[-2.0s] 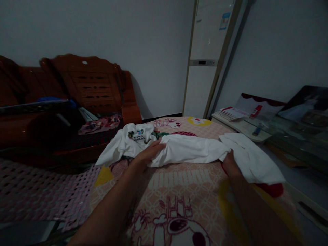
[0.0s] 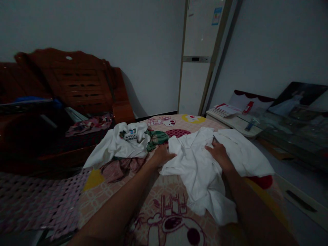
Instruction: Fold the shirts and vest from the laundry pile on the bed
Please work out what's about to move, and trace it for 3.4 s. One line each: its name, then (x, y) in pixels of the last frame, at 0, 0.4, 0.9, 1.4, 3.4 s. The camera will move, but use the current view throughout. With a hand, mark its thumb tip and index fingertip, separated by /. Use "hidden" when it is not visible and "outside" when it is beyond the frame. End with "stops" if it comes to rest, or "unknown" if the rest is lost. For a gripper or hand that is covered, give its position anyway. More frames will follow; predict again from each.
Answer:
plain white shirt: (198, 167) (192, 164) (190, 169) (190, 160) (187, 156)
left hand: (176, 155)/(171, 150) (158, 141)/(158, 139) (155, 140)/(153, 144) (154, 123)/(153, 128) unknown
right hand: (207, 146)/(208, 145) (211, 147)/(206, 142) (200, 141)/(202, 145) (205, 125)/(205, 125) (227, 153)/(227, 152)

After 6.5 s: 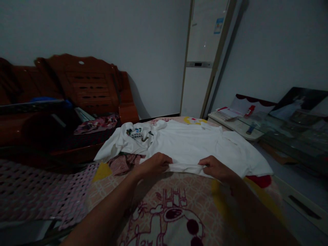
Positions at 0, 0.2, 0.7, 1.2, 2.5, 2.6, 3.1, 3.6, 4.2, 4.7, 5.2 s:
plain white shirt: (186, 146) (185, 153) (186, 161) (186, 161) (190, 163) (190, 163) (191, 161) (191, 161) (192, 158) (191, 159) (195, 158)
left hand: (166, 168)/(171, 169) (164, 187)/(170, 187) (157, 146)/(159, 146) (155, 139)/(155, 138) (178, 154)/(179, 145) (178, 154)/(179, 146) (178, 154)/(179, 146) (170, 149)/(171, 140) (155, 148)/(154, 137) (160, 159)/(161, 159) (177, 159)/(180, 159)
right hand: (204, 171)/(198, 173) (208, 181)/(203, 184) (197, 184)/(201, 188) (197, 183)/(201, 188) (232, 158)/(232, 154) (235, 160)/(233, 156) (244, 158)/(241, 154) (196, 165)/(195, 156) (179, 187)/(173, 177) (179, 184)/(173, 176) (175, 182)/(168, 170)

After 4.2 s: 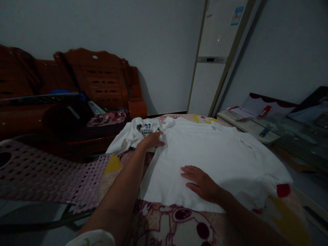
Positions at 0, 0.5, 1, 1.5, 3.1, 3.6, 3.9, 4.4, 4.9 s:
plain white shirt: (201, 157) (201, 159) (205, 158) (208, 159) (214, 160) stops
left hand: (163, 144)/(163, 134) (168, 156)/(169, 156) (186, 157)/(188, 157) (165, 136)/(165, 130) (187, 135)/(191, 129) (188, 137)/(192, 130) (177, 145)/(175, 148) (181, 154)/(179, 155) (181, 153)/(179, 155)
right hand: (188, 186)/(181, 176) (188, 183)/(181, 175) (184, 181)/(177, 168) (185, 177)/(175, 170) (202, 185)/(202, 188) (200, 190)/(204, 195) (196, 194)/(199, 196) (185, 212)/(183, 201) (183, 208)/(182, 199)

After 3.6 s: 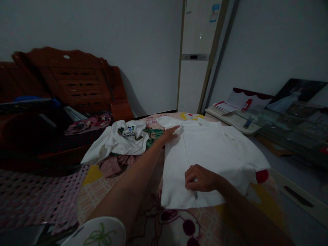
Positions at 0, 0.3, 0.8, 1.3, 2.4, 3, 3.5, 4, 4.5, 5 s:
left hand: (176, 136)/(179, 129) (164, 145)/(163, 148) (169, 154)/(167, 155) (169, 153)/(167, 155) (166, 154)/(166, 154) (180, 162)/(180, 150) (173, 157)/(173, 147) (189, 170)/(193, 157) (192, 174)/(195, 160) (192, 174)/(196, 161)
right hand: (187, 188)/(191, 192) (183, 193)/(186, 194) (173, 212)/(170, 202) (171, 209)/(170, 199) (170, 204)/(170, 204) (174, 194)/(170, 197) (168, 209)/(169, 206) (165, 199)/(172, 199) (238, 151)/(239, 151) (239, 157)/(235, 153)

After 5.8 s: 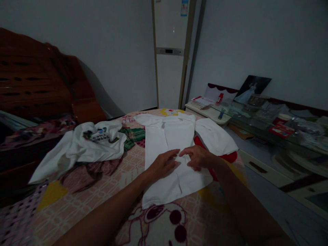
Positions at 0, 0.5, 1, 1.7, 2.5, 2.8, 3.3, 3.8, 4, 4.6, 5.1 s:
left hand: (177, 163)/(180, 152) (183, 173)/(192, 165) (188, 176)/(192, 175) (183, 179)/(187, 180) (181, 171)/(184, 170) (181, 164)/(180, 166) (182, 164)/(181, 166) (189, 179)/(193, 180) (189, 183)/(196, 180) (155, 147)/(158, 147) (149, 146)/(147, 149)
right hand: (189, 164)/(180, 157) (196, 135)/(194, 136) (192, 121)/(191, 121) (181, 125)/(178, 124) (194, 159)/(195, 158) (196, 178)/(191, 164) (207, 171)/(200, 166) (214, 174)/(210, 174) (218, 176)/(214, 178) (190, 169)/(191, 173) (155, 211)/(155, 198)

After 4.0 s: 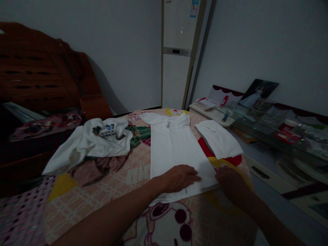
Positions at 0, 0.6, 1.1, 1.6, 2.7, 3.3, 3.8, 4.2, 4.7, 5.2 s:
plain white shirt: (176, 152) (177, 151) (178, 149) (178, 151) (177, 148) (174, 150) (174, 149) (175, 137) stops
left hand: (193, 183)/(201, 181) (161, 146)/(163, 146) (154, 145)/(152, 148) (155, 144)/(152, 146) (171, 160)/(175, 149) (165, 202)/(168, 191) (162, 194)/(169, 191) (154, 131)/(163, 127) (153, 143)/(152, 140) (154, 144)/(154, 140)
right hand: (223, 178)/(218, 180) (196, 169)/(197, 174) (160, 209)/(160, 196) (159, 201)/(160, 201) (146, 210)/(147, 204) (206, 189)/(200, 183) (206, 180)/(201, 183) (193, 129)/(187, 126) (195, 139)/(196, 140) (192, 139)/(189, 137)

